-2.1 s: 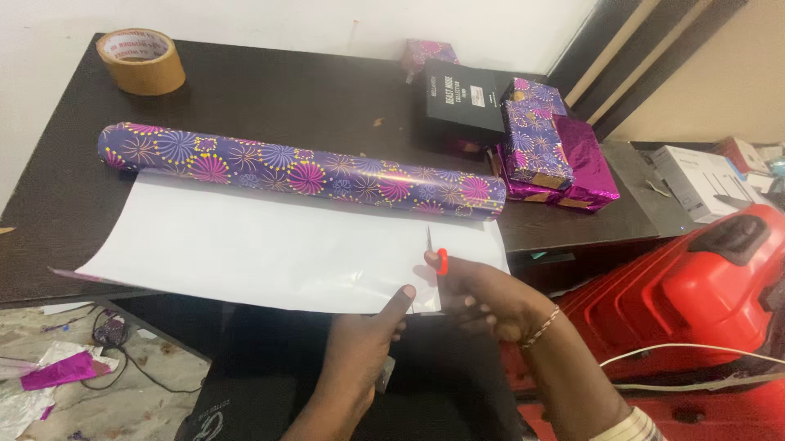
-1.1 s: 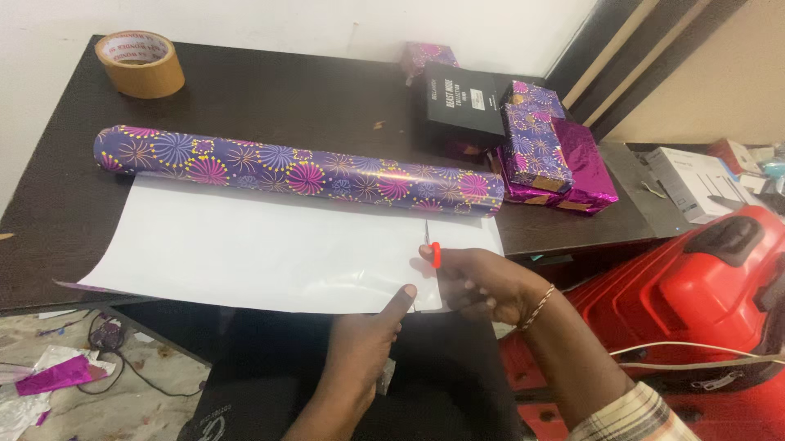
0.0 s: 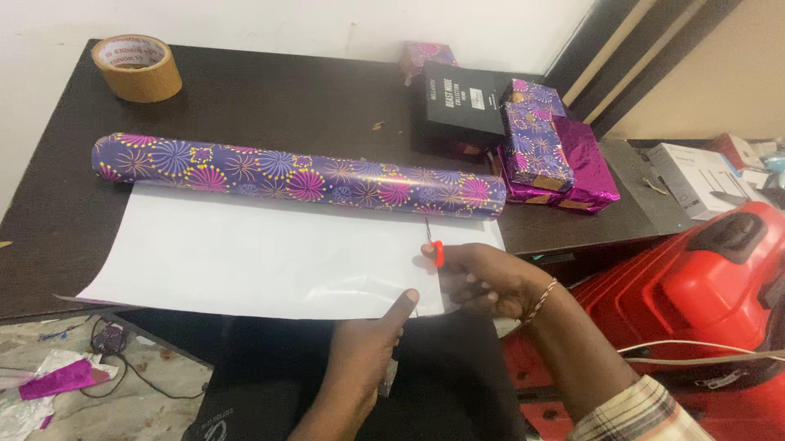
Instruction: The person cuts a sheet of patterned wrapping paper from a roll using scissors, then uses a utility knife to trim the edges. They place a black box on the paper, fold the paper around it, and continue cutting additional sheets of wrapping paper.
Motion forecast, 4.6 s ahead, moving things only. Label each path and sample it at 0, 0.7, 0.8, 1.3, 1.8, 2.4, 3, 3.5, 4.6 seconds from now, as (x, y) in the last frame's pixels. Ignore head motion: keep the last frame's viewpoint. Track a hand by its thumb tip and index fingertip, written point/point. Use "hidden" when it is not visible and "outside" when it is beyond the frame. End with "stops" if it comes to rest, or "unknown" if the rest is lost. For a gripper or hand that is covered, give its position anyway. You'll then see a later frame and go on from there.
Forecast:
purple firework-patterned wrapping paper roll: (298, 184) (302, 181) (312, 180) (322, 181) (350, 154) (361, 139) (364, 137) (380, 184) (308, 250)
orange-handled scissors: (435, 249) (439, 246) (443, 247) (472, 221) (443, 195) (435, 180) (439, 171) (416, 202) (408, 132)
left hand: (414, 295)/(404, 320) (413, 294)/(405, 323) (414, 297)/(404, 317) (409, 304)/(397, 335) (352, 320)/(333, 334) (257, 303)/(226, 341) (337, 265)/(313, 207) (312, 255)/(321, 200) (160, 396)/(146, 396)
right hand: (435, 249)/(429, 277) (433, 241)/(438, 271) (442, 243)/(432, 271) (467, 242)/(447, 254) (433, 221)/(437, 200) (425, 205)/(445, 186) (431, 197)/(447, 178) (420, 226)/(423, 211) (400, 141)/(402, 122)

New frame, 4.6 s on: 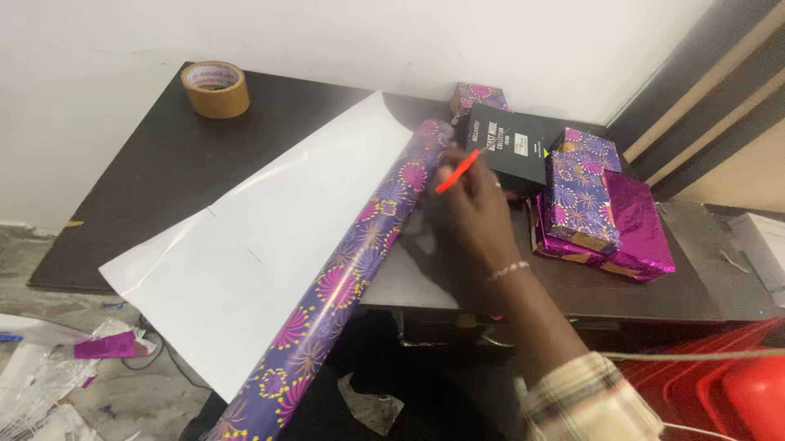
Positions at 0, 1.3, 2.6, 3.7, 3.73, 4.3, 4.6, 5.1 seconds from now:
purple firework-patterned wrapping paper roll: (343, 272) (261, 214) (185, 244) (183, 252) (183, 251) (187, 248) (185, 249) (183, 242)
orange-handled scissors: (455, 174) (438, 169) (324, 313) (282, 414) (281, 413) (278, 419) (429, 302) (535, 169)
black box with white lettering: (507, 147) (507, 147) (507, 147) (507, 147) (507, 147) (507, 147) (507, 147) (488, 150)
left hand: (195, 380)/(185, 376) (149, 229)/(117, 191) (198, 289)/(117, 226) (223, 365)/(182, 318) (224, 365)/(182, 319) (228, 368)/(180, 322) (224, 365)/(178, 317) (233, 347)/(187, 309)
right hand: (445, 182)/(452, 163) (431, 175)/(443, 176) (310, 358)/(334, 322) (271, 419)/outside (269, 418)/outside (265, 437)/outside (422, 319)/(424, 308) (504, 161)/(556, 180)

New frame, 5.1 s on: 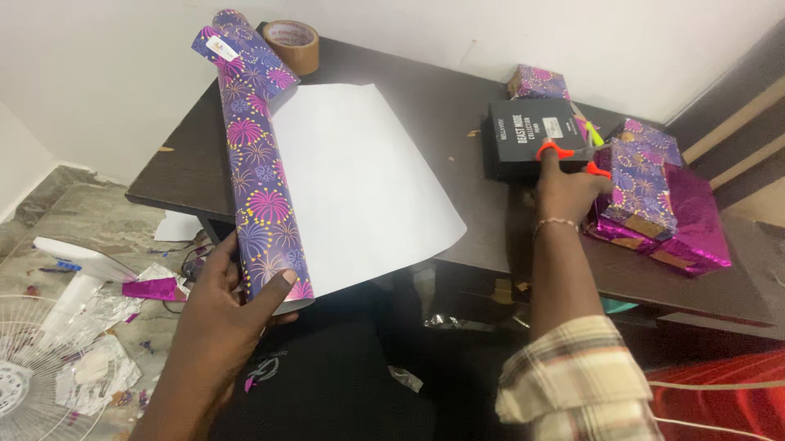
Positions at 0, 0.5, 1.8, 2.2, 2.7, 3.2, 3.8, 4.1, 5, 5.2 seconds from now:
orange-handled scissors: (579, 158) (570, 174) (419, 236) (436, 243) (363, 329) (356, 312) stops
black box with white lettering: (536, 134) (510, 112) (387, 197) stops
left hand: (294, 268)/(251, 235) (298, 268)/(259, 228) (298, 261)/(262, 221) (297, 261)/(259, 223) (299, 260)/(263, 221) (301, 258)/(260, 222) (301, 260)/(269, 219) stops
right hand: (549, 148)/(599, 171) (549, 153)/(537, 158) (423, 253)/(424, 228) (407, 258)/(430, 223) (361, 322)/(366, 380) (346, 315)/(346, 369) (338, 325)/(351, 373) stops

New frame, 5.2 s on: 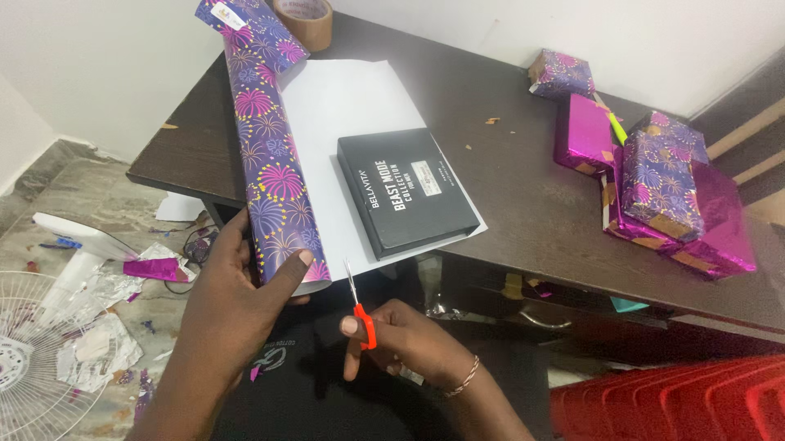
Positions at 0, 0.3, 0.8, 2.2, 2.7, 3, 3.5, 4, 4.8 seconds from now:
purple firework-patterned wrapping paper roll: (270, 147) (268, 148) (265, 141) (387, 134) (401, 139) (394, 147) (389, 163) (364, 153) (353, 157)
orange-handled scissors: (359, 309) (358, 309) (374, 345) (522, 171) (543, 181) (539, 199) (571, 248) (449, 311) (425, 347)
left hand: (310, 249)/(269, 205) (308, 251)/(269, 207) (306, 244)/(264, 206) (314, 218)/(313, 214) (415, 247)/(403, 263) (406, 264)/(389, 274) (344, 270)/(355, 273) (280, 252)/(303, 261) (259, 269)/(277, 269)
right hand: (344, 319)/(355, 369) (344, 320)/(355, 370) (371, 371)/(376, 394) (498, 184)/(490, 163) (516, 206)/(535, 172) (506, 225)/(540, 192) (511, 252)/(576, 219) (427, 284)/(451, 270) (380, 346)/(412, 317)

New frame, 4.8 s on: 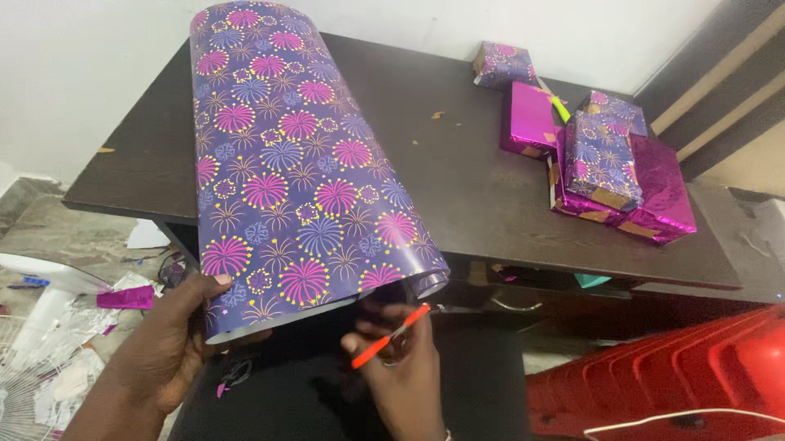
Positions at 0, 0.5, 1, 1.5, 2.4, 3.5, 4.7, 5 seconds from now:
purple firework-patterned wrapping paper roll: (307, 162) (297, 158) (291, 162) (300, 165) (359, 153) (366, 159) (355, 155) (353, 148)
orange-handled scissors: (392, 337) (382, 297) (383, 292) (397, 290) (433, 291) (423, 297) (380, 367) (386, 337)
left hand: (221, 278)/(244, 278) (227, 277)/(245, 284) (236, 280)/(245, 275) (242, 280)/(248, 273) (287, 249)/(289, 255) (374, 280)/(379, 290) (359, 271)/(369, 275) (355, 262)/(360, 268)
right hand: (348, 340)/(379, 310) (337, 292)/(378, 246) (339, 293)/(366, 247) (380, 270)/(371, 269) (411, 272)/(422, 270) (403, 278)/(408, 271) (352, 389)/(361, 409) (364, 344)/(362, 380)

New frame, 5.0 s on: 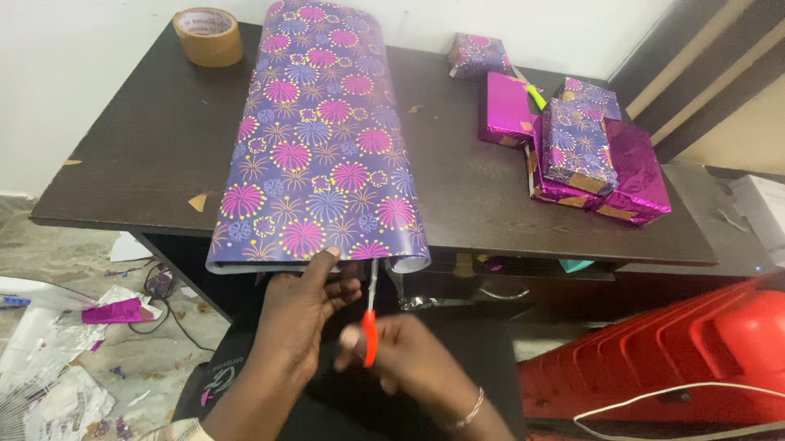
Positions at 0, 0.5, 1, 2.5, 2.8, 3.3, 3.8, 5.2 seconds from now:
orange-handled scissors: (369, 322) (358, 333) (353, 297) (352, 288) (351, 287) (351, 288) (356, 278) (359, 268)
left hand: (333, 250)/(340, 256) (334, 243)/(344, 250) (332, 244)/(342, 256) (333, 239)/(344, 269) (333, 240)/(344, 261) (335, 241)/(345, 262) (336, 243)/(350, 258) (337, 243)/(353, 267)
right hand: (347, 330)/(348, 366) (344, 337)/(344, 387) (333, 301)/(337, 352) (331, 295)/(337, 344) (330, 296)/(336, 345) (331, 295)/(339, 348) (338, 279)/(344, 335) (343, 267)/(348, 325)

